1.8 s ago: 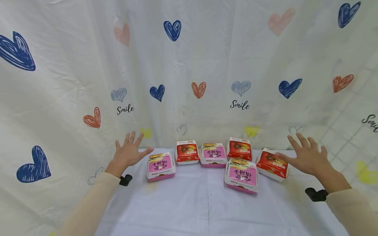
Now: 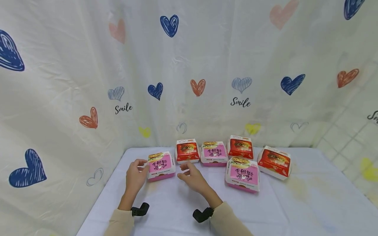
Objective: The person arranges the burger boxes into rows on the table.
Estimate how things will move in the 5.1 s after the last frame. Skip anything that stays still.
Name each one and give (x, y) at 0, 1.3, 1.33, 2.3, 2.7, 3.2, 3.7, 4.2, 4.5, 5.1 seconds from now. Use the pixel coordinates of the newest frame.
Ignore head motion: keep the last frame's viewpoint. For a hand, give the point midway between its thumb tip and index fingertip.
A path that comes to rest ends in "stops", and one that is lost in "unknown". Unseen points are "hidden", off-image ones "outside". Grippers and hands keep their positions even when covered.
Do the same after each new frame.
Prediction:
pink burger box: (161, 166) (158, 169) (158, 169) (158, 177) (159, 177) (162, 179) (165, 180) (167, 180) (168, 180) (171, 180)
left hand: (152, 164) (151, 170) (150, 170) (149, 173) (152, 174) (156, 174) (161, 175) (165, 177) stops
right hand: (183, 171) (173, 176) (173, 176) (175, 181) (178, 182) (183, 182) (188, 175) (187, 173) (186, 174) (188, 177)

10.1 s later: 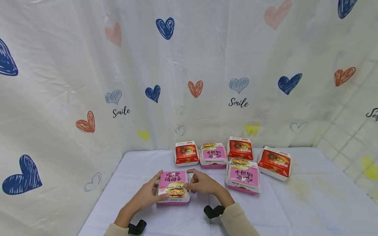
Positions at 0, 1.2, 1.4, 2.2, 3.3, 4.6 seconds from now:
left hand: (171, 182) (175, 182) (175, 182) (171, 176) (177, 153) (179, 153)
right hand: (189, 180) (193, 179) (194, 179) (199, 172) (196, 154) (194, 157)

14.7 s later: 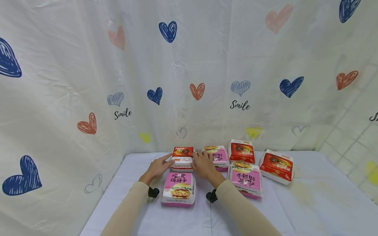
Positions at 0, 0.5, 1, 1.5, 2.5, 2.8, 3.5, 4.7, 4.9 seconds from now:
pink burger box: (245, 180) (245, 180) (245, 180) (245, 180) (245, 180) (245, 180) (245, 179) (239, 186) (238, 186)
left hand: (178, 157) (178, 157) (176, 157) (175, 153) (220, 167) (232, 175) (238, 183) (229, 181) (227, 180)
right hand: (196, 160) (196, 159) (200, 158) (221, 158) (257, 168) (259, 170) (259, 173) (254, 180) (253, 181)

